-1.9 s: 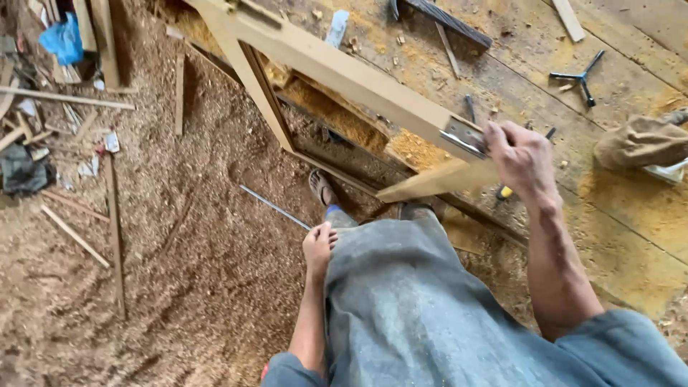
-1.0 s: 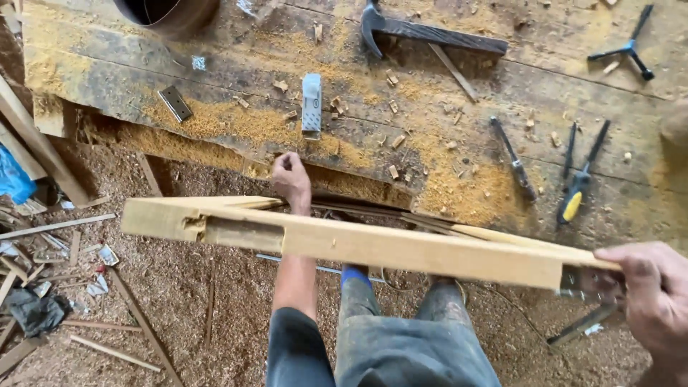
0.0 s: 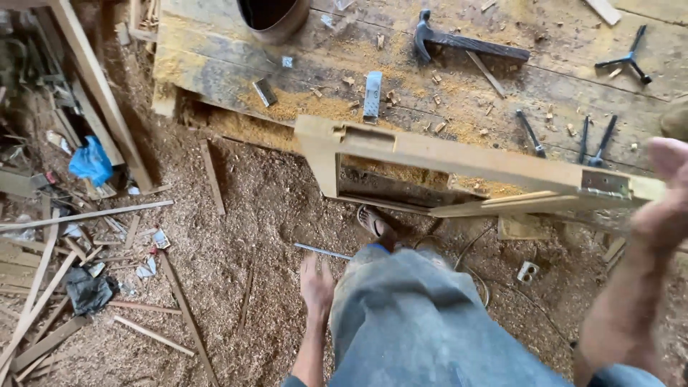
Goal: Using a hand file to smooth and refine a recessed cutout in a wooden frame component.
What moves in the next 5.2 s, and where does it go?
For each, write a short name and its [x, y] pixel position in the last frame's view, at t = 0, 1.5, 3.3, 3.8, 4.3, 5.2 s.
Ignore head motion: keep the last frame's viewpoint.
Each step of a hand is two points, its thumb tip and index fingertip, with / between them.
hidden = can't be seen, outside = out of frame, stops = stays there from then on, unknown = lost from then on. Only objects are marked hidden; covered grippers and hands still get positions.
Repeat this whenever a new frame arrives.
wooden frame with hinge: [468, 160] [468, 160] [468, 160] [468, 160] [468, 160] [452, 149]
hand file with yellow and black handle: [600, 151] [600, 151] [600, 151] [596, 162] [641, 152] [484, 153]
left hand: [323, 268]/[318, 254] [287, 82]/[289, 83] unknown
right hand: outside/[661, 141] [322, 243]/[327, 246] [499, 288]/[496, 288] [555, 190]/[572, 186] [609, 162]/[604, 168] [507, 158]/[486, 135]

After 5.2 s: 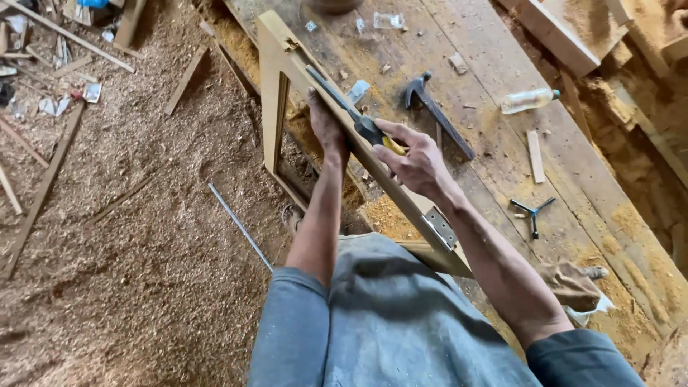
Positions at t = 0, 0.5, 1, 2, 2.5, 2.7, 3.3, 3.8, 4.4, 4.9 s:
wooden frame with hinge: [360, 145] [351, 136] [351, 133] [351, 132] [358, 139] [350, 130] [355, 133] [348, 127] [358, 138] [358, 137]
hand file with yellow and black handle: [359, 118] [350, 105] [351, 108] [346, 100] [353, 103] [343, 103] [346, 100] [340, 100] [354, 111] [353, 110]
left hand: [311, 82]/[318, 90] [304, 86]/[317, 95] [307, 85]/[315, 92] [310, 95]/[336, 100] [311, 92]/[334, 93] [312, 92]/[337, 101] [315, 84]/[326, 90] [316, 95]/[321, 100] [317, 101]/[327, 95] [314, 97]/[329, 92]
right hand: [379, 148]/[377, 122] [367, 125]/[362, 101] [366, 130]/[361, 104] [362, 127]/[364, 99] [367, 129]/[370, 105] [354, 125]/[359, 100] [357, 131]/[351, 103] [353, 128]/[351, 103] [364, 136]/[368, 107] [363, 136]/[367, 108]

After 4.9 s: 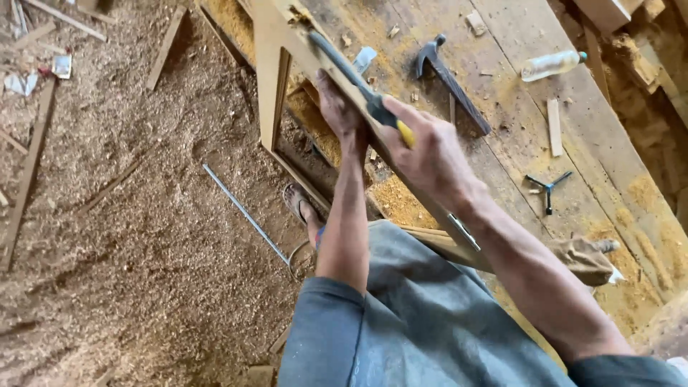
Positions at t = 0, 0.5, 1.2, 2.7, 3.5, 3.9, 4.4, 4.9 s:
wooden frame with hinge: [370, 124] [366, 118] [359, 124] [374, 123] [383, 126] [393, 135] stops
hand file with yellow and black handle: [369, 98] [362, 87] [375, 118] [383, 113] [390, 106] [395, 115] [370, 93] [390, 102]
left hand: [320, 79]/[336, 72] [320, 68]/[324, 66] [325, 70]/[328, 69] [319, 68]/[334, 72] [310, 54]/[345, 65] [319, 77]/[331, 77] [330, 83]/[342, 80] [327, 80]/[332, 53]
right hand: [386, 134]/[390, 99] [377, 126]/[375, 95] [393, 152]/[388, 122] [400, 145]/[403, 114] [404, 133]/[399, 108] [407, 138]/[403, 112] [396, 128]/[397, 97] [407, 135]/[411, 101]

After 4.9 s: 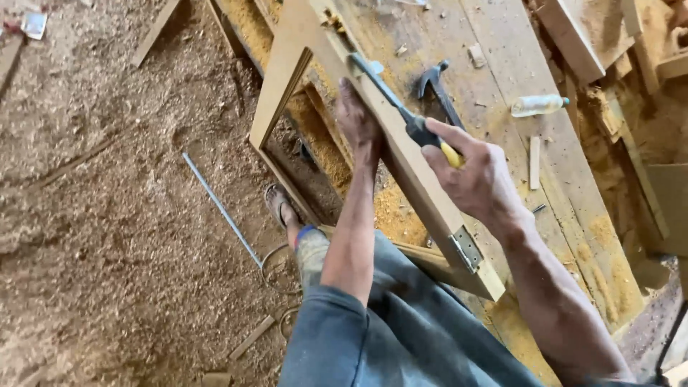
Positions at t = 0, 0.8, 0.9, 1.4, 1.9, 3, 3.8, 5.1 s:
hand file with yellow and black handle: [409, 118] [390, 101] [403, 122] [392, 117] [409, 135] [389, 99] [387, 98] [427, 129]
left hand: [341, 89]/[346, 63] [339, 90]/[356, 91] [353, 118]/[343, 81] [340, 88]/[361, 86] [341, 81]/[348, 89] [342, 74]/[346, 86] [348, 72]/[351, 87] [343, 86]/[343, 90]
right hand: [423, 153]/[428, 121] [411, 140]/[414, 108] [415, 150]/[420, 119] [401, 139]/[407, 111] [426, 165]/[429, 137] [404, 135]/[406, 112] [401, 138]/[406, 113] [446, 156]/[443, 127]

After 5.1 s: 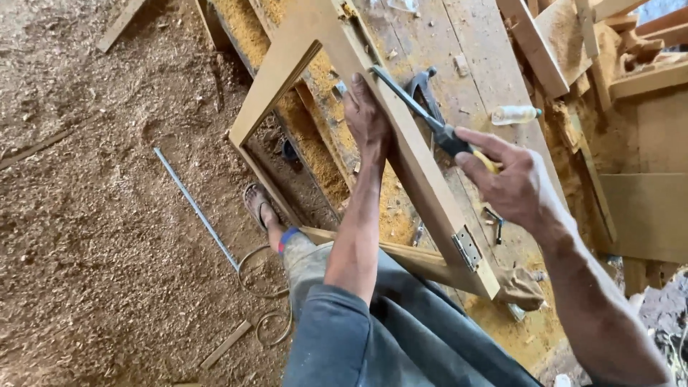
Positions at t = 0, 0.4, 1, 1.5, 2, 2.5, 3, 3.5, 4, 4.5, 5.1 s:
wooden frame with hinge: [404, 138] [400, 137] [396, 134] [399, 132] [404, 128] [403, 151] [327, 167] [287, 224] [242, 283] [229, 300] [255, 290]
hand file with yellow and black handle: [441, 130] [453, 113] [438, 124] [477, 139] [354, 212] [240, 245] [103, 191] [12, 23] outside outside [4, 23]
left hand: [353, 84]/[345, 89] [353, 86]/[367, 95] [351, 89]/[363, 93] [354, 87]/[367, 95] [354, 34]/[354, 22] [341, 21]/[322, 25] [254, 45]/[269, 56] [251, 136]/[233, 156] [188, 172]/[169, 186] [169, 190]/[140, 196] [225, 208]/[168, 212]
right hand: [460, 158]/[455, 130] [483, 140]/[470, 112] [461, 155]/[458, 124] [493, 184]/[487, 151] [326, 249]/[356, 236] [209, 259]/[207, 258] [41, 186]/[75, 200] outside outside outside outside

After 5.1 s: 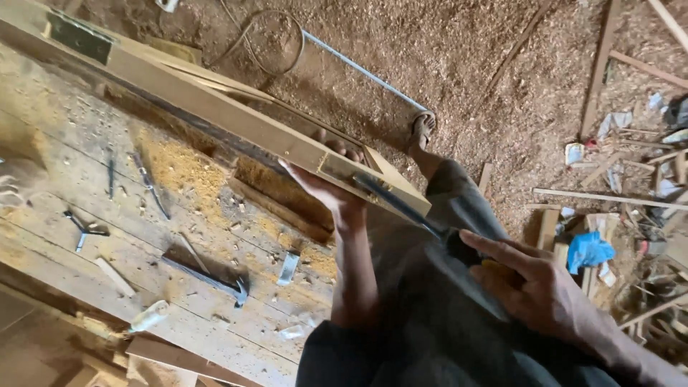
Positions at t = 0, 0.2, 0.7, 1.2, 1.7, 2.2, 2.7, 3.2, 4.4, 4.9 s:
wooden frame with hinge: [210, 108] [218, 109] [218, 116] [216, 120] [227, 121] [226, 126] [228, 115] [234, 121] [241, 125] [248, 129]
hand file with yellow and black handle: [443, 236] [409, 228] [418, 245] [429, 244] [440, 251] [430, 244] [429, 239] [434, 244] [453, 252] [425, 244]
left hand: [284, 160]/[323, 136] [291, 164]/[320, 143] [290, 172]/[322, 151] [291, 172]/[318, 154] [300, 172]/[309, 148] [324, 158]/[304, 150] [316, 157]/[303, 141] [301, 159]/[310, 140] [290, 168]/[314, 147] [291, 171]/[321, 149]
right hand: [477, 279]/[466, 238] [445, 269]/[437, 231] [446, 290]/[441, 249] [467, 285]/[459, 248] [464, 287]/[455, 246] [461, 278]/[453, 238] [457, 275]/[448, 236] [463, 276]/[455, 237] [491, 292]/[480, 249] [455, 273]/[446, 239]

